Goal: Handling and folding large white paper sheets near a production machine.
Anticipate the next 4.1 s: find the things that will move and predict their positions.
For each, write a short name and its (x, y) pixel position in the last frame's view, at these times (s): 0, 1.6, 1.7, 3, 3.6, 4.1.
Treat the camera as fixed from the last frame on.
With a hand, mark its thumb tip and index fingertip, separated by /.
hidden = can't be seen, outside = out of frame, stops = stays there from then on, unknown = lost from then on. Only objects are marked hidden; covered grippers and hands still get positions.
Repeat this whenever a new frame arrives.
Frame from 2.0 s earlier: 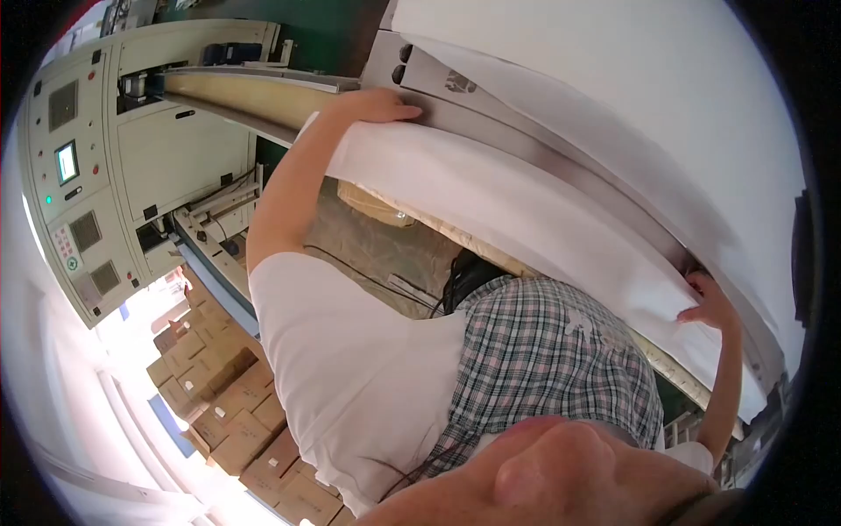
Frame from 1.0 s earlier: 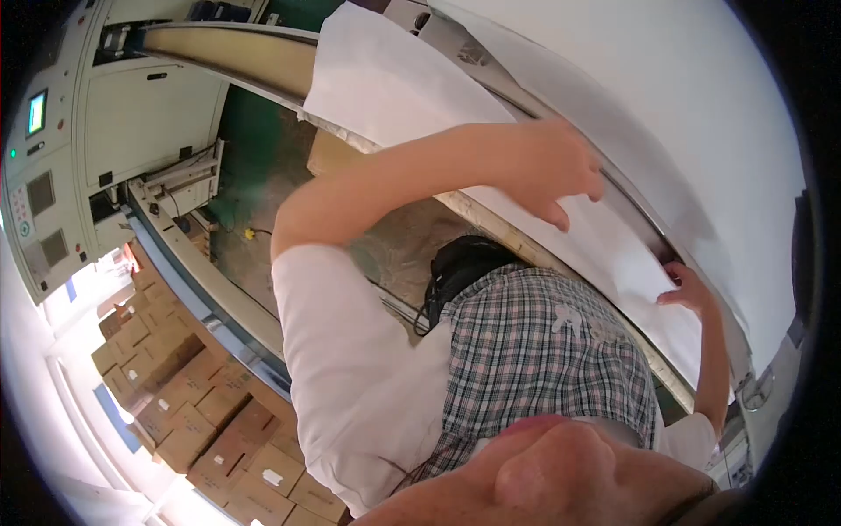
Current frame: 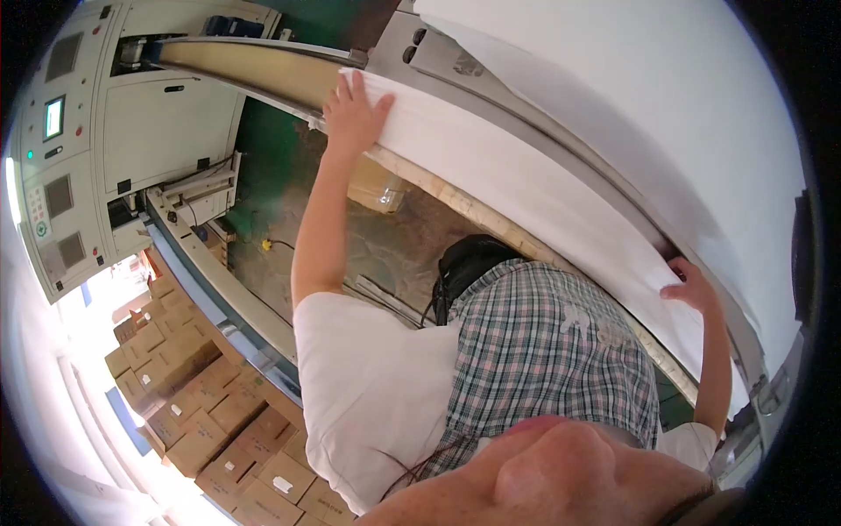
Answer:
long stack of folded white paper: (539, 195) (518, 182) (517, 180) (513, 177) (439, 137) (425, 123)
left hand: (389, 94)/(355, 71) (505, 138)/(487, 119) (504, 140)/(486, 121) (500, 140)/(486, 121) (291, 50)/(280, 50) (254, 46)/(239, 49)
right hand: (664, 295)/(669, 271) (691, 319)/(690, 320) (690, 320)/(689, 321) (662, 278)/(662, 248) (642, 302)/(650, 260) (668, 327)/(676, 293)

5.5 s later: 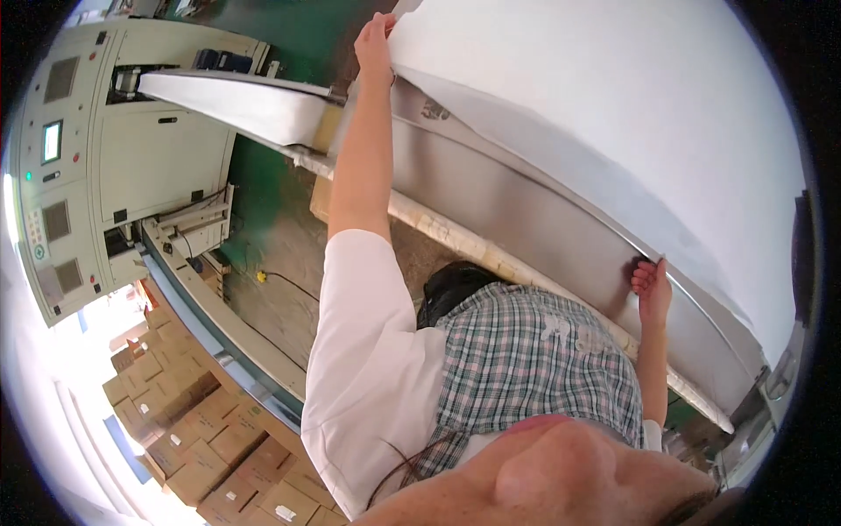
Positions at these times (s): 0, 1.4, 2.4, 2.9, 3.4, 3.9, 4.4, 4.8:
long stack of folded white paper: hidden (659, 191) (693, 239) (630, 197) (630, 307) (650, 255) (626, 303) (634, 293)
left hand: (378, 18)/(392, 19) (531, 130)/(552, 79) (454, 97)/(467, 48) (452, 61)/(467, 27) (404, 181)/(421, 148) (430, 107)/(448, 76) (393, 180)/(411, 148) (373, 147)/(396, 116)
right hand: (665, 260)/(642, 264) (546, 105)/(552, 77) (755, 344)/(766, 324) unknown

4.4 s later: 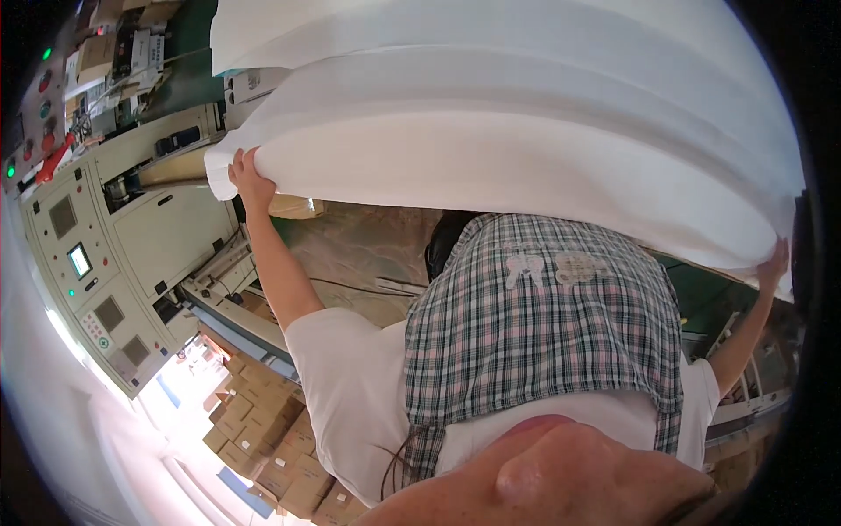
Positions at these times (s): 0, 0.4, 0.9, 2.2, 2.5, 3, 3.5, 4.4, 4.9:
long stack of folded white paper: (506, 164) (519, 155) (531, 171) (390, 128) (360, 140) (344, 130) (329, 127) (340, 127) (325, 133)
loose white paper sheet: hidden hidden hidden (235, 132) (235, 132) (232, 123) (230, 128) (243, 74) (256, 33)
left hand: (260, 172)/(255, 147) (246, 158)/(254, 128) (289, 138)/(313, 119) (274, 161)/(269, 150) (272, 176)/(269, 168) (283, 170)/(275, 156) (264, 169)/(253, 158) (250, 152)/(256, 135) (235, 152)/(245, 135)
right hand: (774, 255)/(781, 233) (785, 284)/(788, 261) (793, 240)/(789, 232) (468, 161)/(451, 142) (306, 110)/(303, 87) (251, 115)/(254, 101) (261, 114)/(267, 100) unknown

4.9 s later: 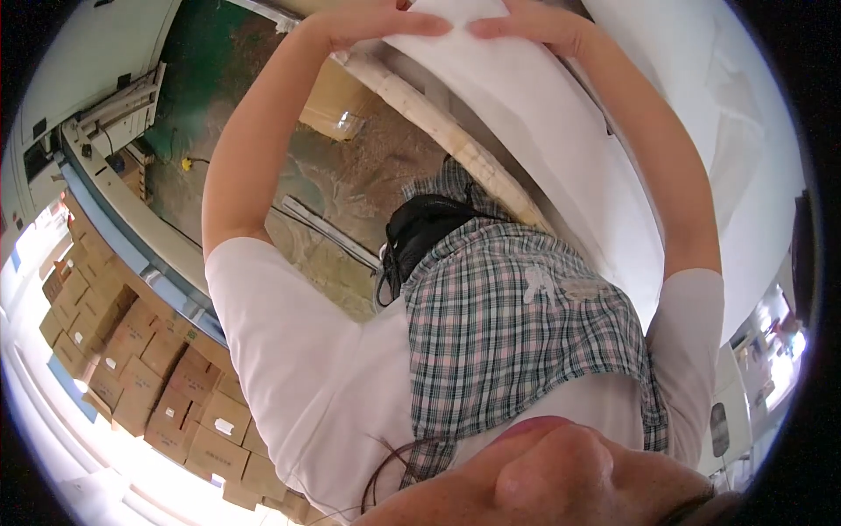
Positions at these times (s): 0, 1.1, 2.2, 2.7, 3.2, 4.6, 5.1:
long stack of folded white paper: (565, 151) (570, 204) (639, 320) (639, 320) (639, 320) (595, 272) (601, 240)
loose white paper sheet: (729, 145) (729, 145) (649, 298) (680, 284) (687, 261) hidden hidden
left hand: (448, 23)/outside (399, 33)/outside (666, 185)/(667, 190) (710, 193)/(708, 186) (683, 253)/(693, 237) (548, 130)/(538, 111) (553, 87)/(544, 79)
right hand: (478, 36)/(479, 23) (550, 182)/(553, 146) (670, 355)/(672, 348) (704, 357)/(704, 356) (676, 357)/(683, 355) (648, 361)/(649, 356) (658, 323)/(660, 318)

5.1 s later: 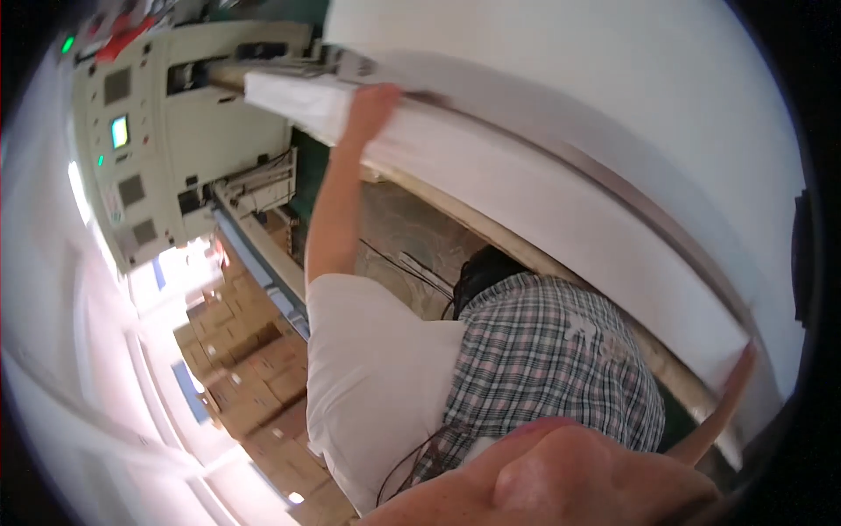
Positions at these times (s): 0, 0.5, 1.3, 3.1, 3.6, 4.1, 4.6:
long stack of folded white paper: (519, 187) (362, 137) (312, 118) (173, 184) stops
left hand: (393, 94)/(397, 93) (467, 167)/(463, 136) (436, 151)/(461, 130) (641, 259)/(652, 239) (528, 140)/(529, 141) (395, 70)/(402, 68) (318, 6)/(332, 4)
right hand: (755, 319)/(760, 313) (651, 254)/(652, 233) (658, 193)/(629, 201) unknown

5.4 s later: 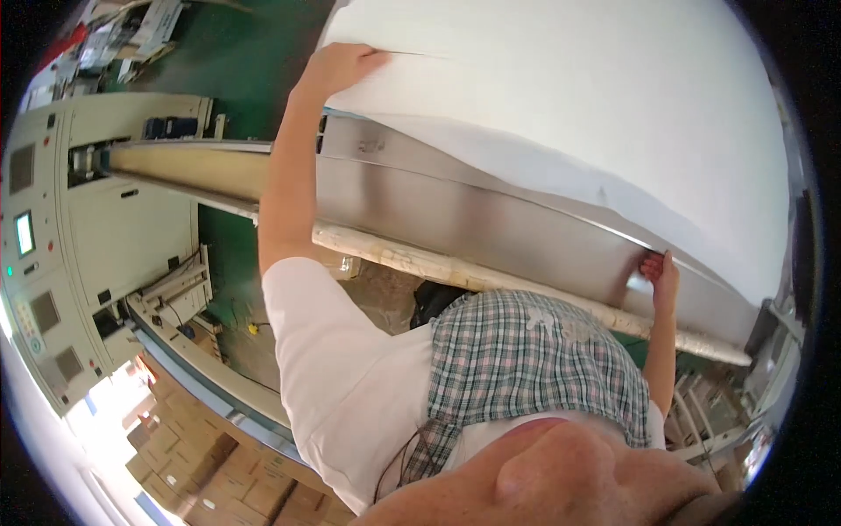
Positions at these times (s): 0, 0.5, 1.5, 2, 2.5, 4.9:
long stack of folded white paper: (578, 131) (608, 162) (668, 202) (596, 182) (614, 285) (585, 260)
left hand: (389, 62)/(377, 53) (468, 136)/(482, 81) (398, 126)/(405, 70) (379, 91)/(387, 50) (371, 219)/(378, 187) (400, 215)/(411, 188)
right hand: (667, 253)/(651, 258) (510, 126)/(505, 97) (751, 278)/(756, 257) unknown

